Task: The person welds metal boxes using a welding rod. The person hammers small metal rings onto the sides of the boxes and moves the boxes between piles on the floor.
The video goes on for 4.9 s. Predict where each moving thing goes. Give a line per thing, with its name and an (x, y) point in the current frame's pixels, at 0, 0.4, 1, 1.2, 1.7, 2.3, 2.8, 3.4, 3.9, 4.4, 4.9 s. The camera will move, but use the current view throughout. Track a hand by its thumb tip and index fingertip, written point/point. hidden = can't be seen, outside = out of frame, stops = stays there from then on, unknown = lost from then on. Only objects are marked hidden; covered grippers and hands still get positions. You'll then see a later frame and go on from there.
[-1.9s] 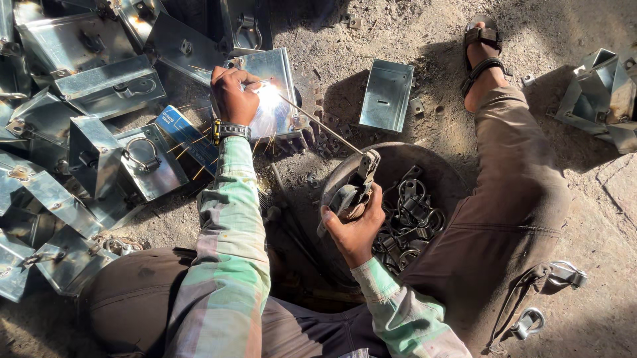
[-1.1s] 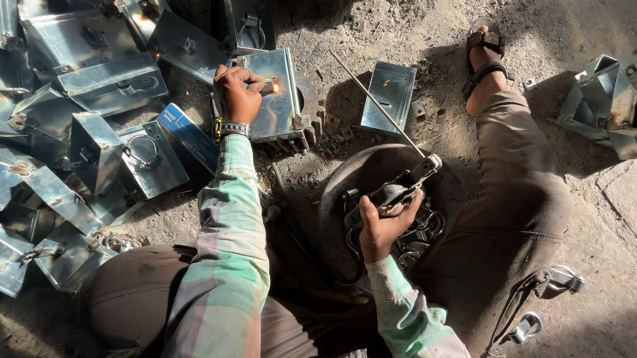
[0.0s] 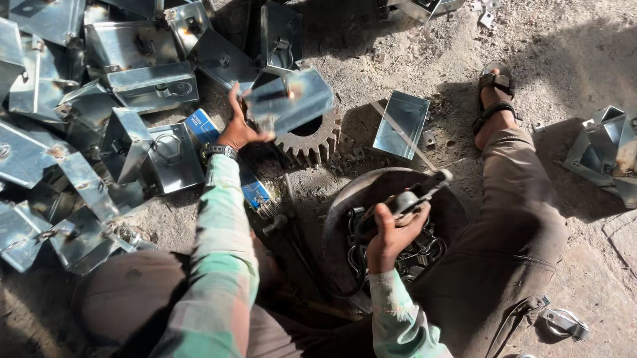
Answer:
welding electrode holder with rod: (408, 201) (369, 181) (363, 179) (366, 177) (380, 173) (376, 170) (396, 177) (383, 173) (369, 166) (366, 154) (360, 155)
galvanized metal box: (289, 101) (284, 99) (287, 98) (287, 97) (285, 97) (286, 97) (287, 97) (308, 76) (306, 70) stops
left hand: (271, 135)/(236, 82) (257, 133)/(240, 80) (256, 125)/(246, 71) (255, 126)/(245, 72) (251, 125)/(245, 70) (252, 125)/(244, 71) (251, 126)/(243, 72) (300, 93)/(273, 40) (297, 96)/(273, 39) stops
right hand: (381, 201)/(412, 189) (340, 196)/(372, 171) (335, 195)/(369, 168) (336, 194)/(370, 168) (358, 181)/(376, 164) (349, 182)/(374, 161) (358, 192)/(405, 169) (348, 194)/(394, 164) (341, 188)/(381, 161) (335, 181)/(376, 147) (330, 183)/(369, 148)

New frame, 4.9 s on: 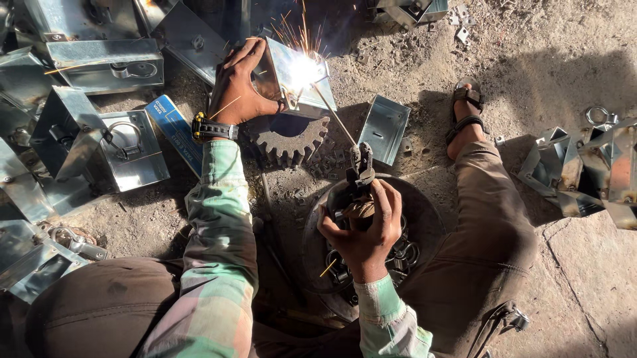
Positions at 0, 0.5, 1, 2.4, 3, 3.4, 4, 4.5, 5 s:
welding electrode holder with rod: (360, 183) (392, 200) (449, 241) (507, 196) (393, 184) (376, 172) (351, 175) stops
galvanized metal box with slot: (383, 130) (383, 130) (383, 130) (378, 124) (308, 95) (283, 103) (273, 104) (266, 126) (266, 126)
metal ring with tab: hidden hidden hidden hidden hidden hidden (381, 201) (387, 184) (377, 161)
left hand: (278, 103)/(260, 39) (279, 105)/(258, 43) (291, 110)/(255, 33) (355, 147)/(357, 149) (289, 137)/(299, 133) (270, 149)/(278, 145) (285, 138)/(285, 141) (339, 143)/(339, 126) (369, 181)/(381, 157)
right hand: (324, 207)/(374, 178) (349, 210)/(415, 200) (384, 207)/(448, 199) (454, 212)/(461, 203) (386, 162)/(384, 166) (377, 175)/(372, 175) (377, 200)/(391, 204) (391, 186)/(401, 198) (402, 162)/(393, 157)

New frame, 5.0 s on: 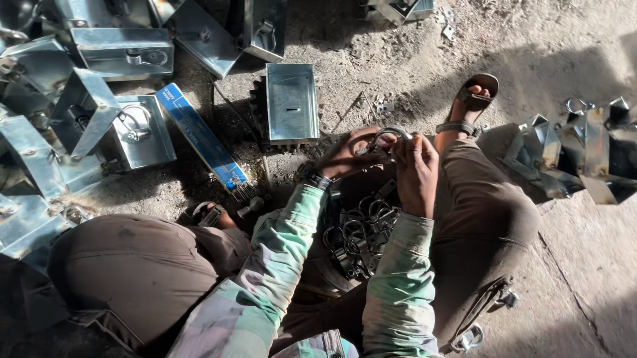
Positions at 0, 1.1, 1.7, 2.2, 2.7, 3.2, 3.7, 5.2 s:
metal ring with tab: (388, 142) (323, 89) (307, 86) (303, 95) (298, 100) (299, 99) (303, 96) (305, 93)
ball-peen hammer: (255, 209) (255, 209) (260, 217) (259, 212) (256, 199) (273, 151) (286, 107) (351, 135)
left hand: (382, 159)/(392, 138) (317, 66)/(321, 73) (297, 63)/(296, 77) (297, 69)/(300, 75) (294, 76)/(295, 82) (297, 78)/(292, 81) (298, 75)/(292, 77) (303, 70)/(297, 69)
right hand: (411, 143)/(402, 139) (290, 200)/(296, 201) (272, 247)/(275, 247) (262, 234)/(262, 227) (262, 228)/(267, 222) (311, 213)/(314, 210) (343, 186)/(349, 172) (381, 148)/(375, 120)

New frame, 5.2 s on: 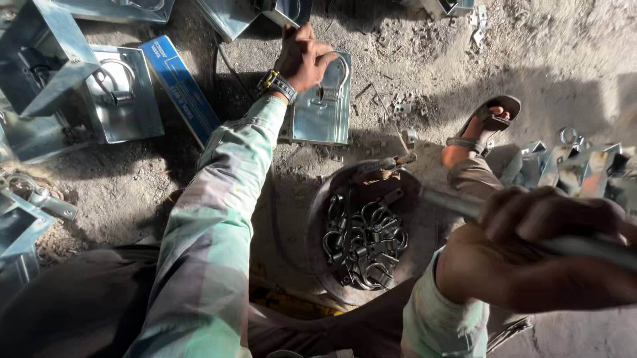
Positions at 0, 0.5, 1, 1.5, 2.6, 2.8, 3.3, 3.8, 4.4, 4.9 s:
galvanized metal box with slot: (321, 101) (321, 101) (321, 101) (321, 101) (310, 106) (323, 131) (335, 153) (322, 113) (297, 56) (295, 58)
metal ring with tab: (332, 82) (327, 75) (331, 74) (320, 76) hidden hidden (382, 168) (352, 126) (324, 89) (321, 92)
ball-peen hammer: (468, 207) (411, 123) (457, 132) (379, 122) (470, 127) (444, 136) (426, 141) (429, 134) (440, 147) (402, 133)
left hand: (338, 56)/(330, 52) (336, 52)/(326, 45) (337, 51)/(325, 48) (329, 57)/(318, 51) (330, 67)/(342, 71) (349, 132)/(358, 137) (342, 175)/(336, 130) (346, 113)/(322, 65) (322, 56)/(300, 23) (320, 46)/(301, 26)
right hand: (488, 222)/(486, 187) (390, 161)/(390, 156) (385, 176)/(389, 167) (366, 159)/(365, 158) (415, 162)/(433, 148) (387, 162)/(403, 155) (370, 161)/(382, 160) (371, 148)/(384, 145) (393, 162)/(393, 162) (371, 153)/(368, 156)

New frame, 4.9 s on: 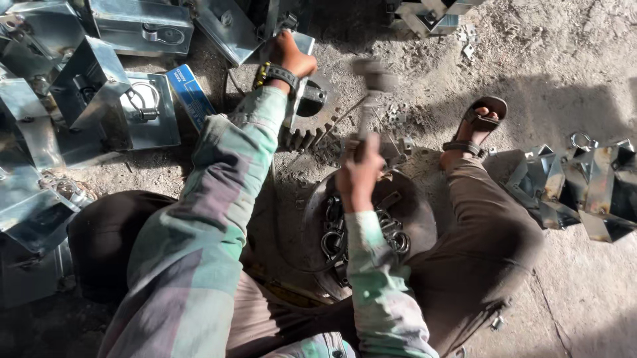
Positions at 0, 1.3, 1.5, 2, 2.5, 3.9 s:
welding electrode holder with rod: hidden hidden (369, 176) (379, 178) (366, 193) (341, 190)
galvanized metal box with slot: (291, 70) (293, 105) (304, 104) (289, 101) (299, 89) (302, 85)
metal ring with tab: (314, 94) (291, 100) (298, 101) (289, 98) (298, 85) (296, 81)
ball-peen hammer: (368, 109) (307, 182) stops
left hand: (306, 54)/(290, 41) (288, 117)/(249, 131) (296, 113)/(272, 87) (290, 93)/(287, 87) (287, 79)/(293, 77) (293, 73)/(291, 73)
right hand: (349, 135)/(350, 140) (363, 162)/(365, 167) (395, 158)/(401, 170) (389, 159)/(392, 167) (363, 188)/(389, 182) (345, 181)/(372, 172)

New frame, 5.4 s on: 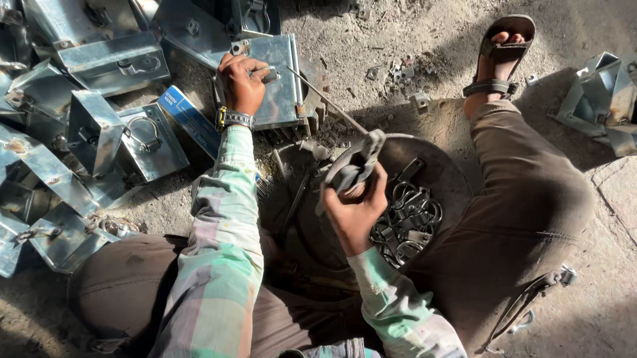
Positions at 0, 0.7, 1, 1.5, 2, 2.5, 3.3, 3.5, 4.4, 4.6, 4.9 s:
welding electrode holder with rod: (356, 167) (349, 163) (349, 163) (358, 164) (355, 163) (352, 161) (339, 167) (339, 165) (369, 167) (355, 167) (351, 167)
right hand: (326, 185)/(362, 156) (324, 180)/(357, 157) (324, 181)/(356, 158) (330, 177)/(366, 154) (326, 177)/(360, 154) (324, 176)/(358, 154) (313, 188)/(354, 155) (317, 187)/(355, 156) (343, 177)/(374, 157) (328, 183)/(364, 157) (326, 182)/(361, 158)

